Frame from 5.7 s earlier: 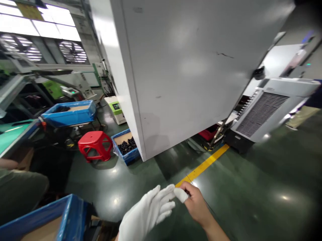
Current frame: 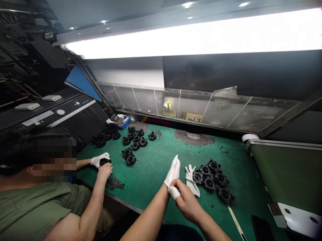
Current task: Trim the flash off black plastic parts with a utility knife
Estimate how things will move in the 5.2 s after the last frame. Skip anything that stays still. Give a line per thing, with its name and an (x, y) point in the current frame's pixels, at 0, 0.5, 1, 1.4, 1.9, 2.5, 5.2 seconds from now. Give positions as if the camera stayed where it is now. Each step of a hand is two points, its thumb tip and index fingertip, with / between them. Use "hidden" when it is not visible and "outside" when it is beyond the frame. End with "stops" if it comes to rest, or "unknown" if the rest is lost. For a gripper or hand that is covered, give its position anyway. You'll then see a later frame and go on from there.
white work glove: (192, 181) (192, 181) (192, 181) (192, 181) (192, 181) (192, 181) (181, 180)
right hand: (172, 190)/(172, 191) (178, 177)/(177, 182) (168, 186)/(170, 189) (167, 182)/(169, 186) (184, 167)/(184, 169) (190, 175)/(193, 183) (185, 177)/(182, 179)

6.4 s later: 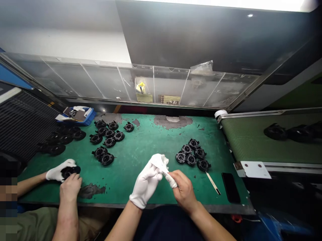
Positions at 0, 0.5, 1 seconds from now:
left hand: (162, 172)/(166, 161) (132, 148)/(137, 146) (160, 143)/(162, 140)
right hand: (172, 181)/(163, 176) (155, 181)/(149, 177) (148, 191)/(148, 189)

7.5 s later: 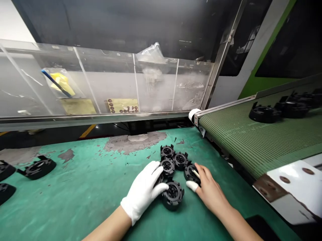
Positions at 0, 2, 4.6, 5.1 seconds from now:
utility knife: (197, 175) hidden outside outside
round black plastic part: (264, 113) (196, 229) hidden hidden
round black plastic part: (158, 179) (166, 167) stops
round black plastic part: (173, 194) (183, 171) stops
round black plastic part: (192, 174) (200, 171) stops
round black plastic part: (168, 167) (175, 155) stops
right hand: (194, 181)/(196, 165) outside (274, 101)/(275, 99) unknown

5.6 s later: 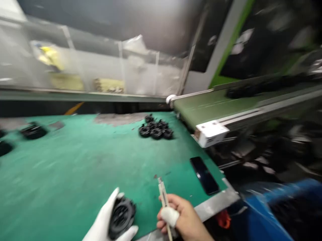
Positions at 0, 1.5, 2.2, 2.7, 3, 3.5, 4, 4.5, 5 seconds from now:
utility knife: (165, 203) (143, 219) (141, 218) (144, 200) (132, 226) (139, 208) (127, 203) (143, 175) (140, 196)
round black plastic part: (122, 217) (116, 231) outside outside outside (93, 231) (99, 227) (98, 230) (91, 232)
left hand: (128, 220)/(117, 193) outside/(119, 204) outside/(84, 205) outside/(96, 210) outside/(98, 211) (82, 237)/(75, 204) (111, 234)/(96, 201) (108, 238)/(98, 202) outside/(91, 207)
right hand: (157, 214)/(155, 206) (159, 216)/(141, 214) (156, 221)/(140, 217) (156, 205)/(143, 199) (149, 222)/(133, 217) (152, 210)/(139, 207) (138, 202)/(126, 201) (153, 179)/(145, 174) (149, 205)/(139, 199)

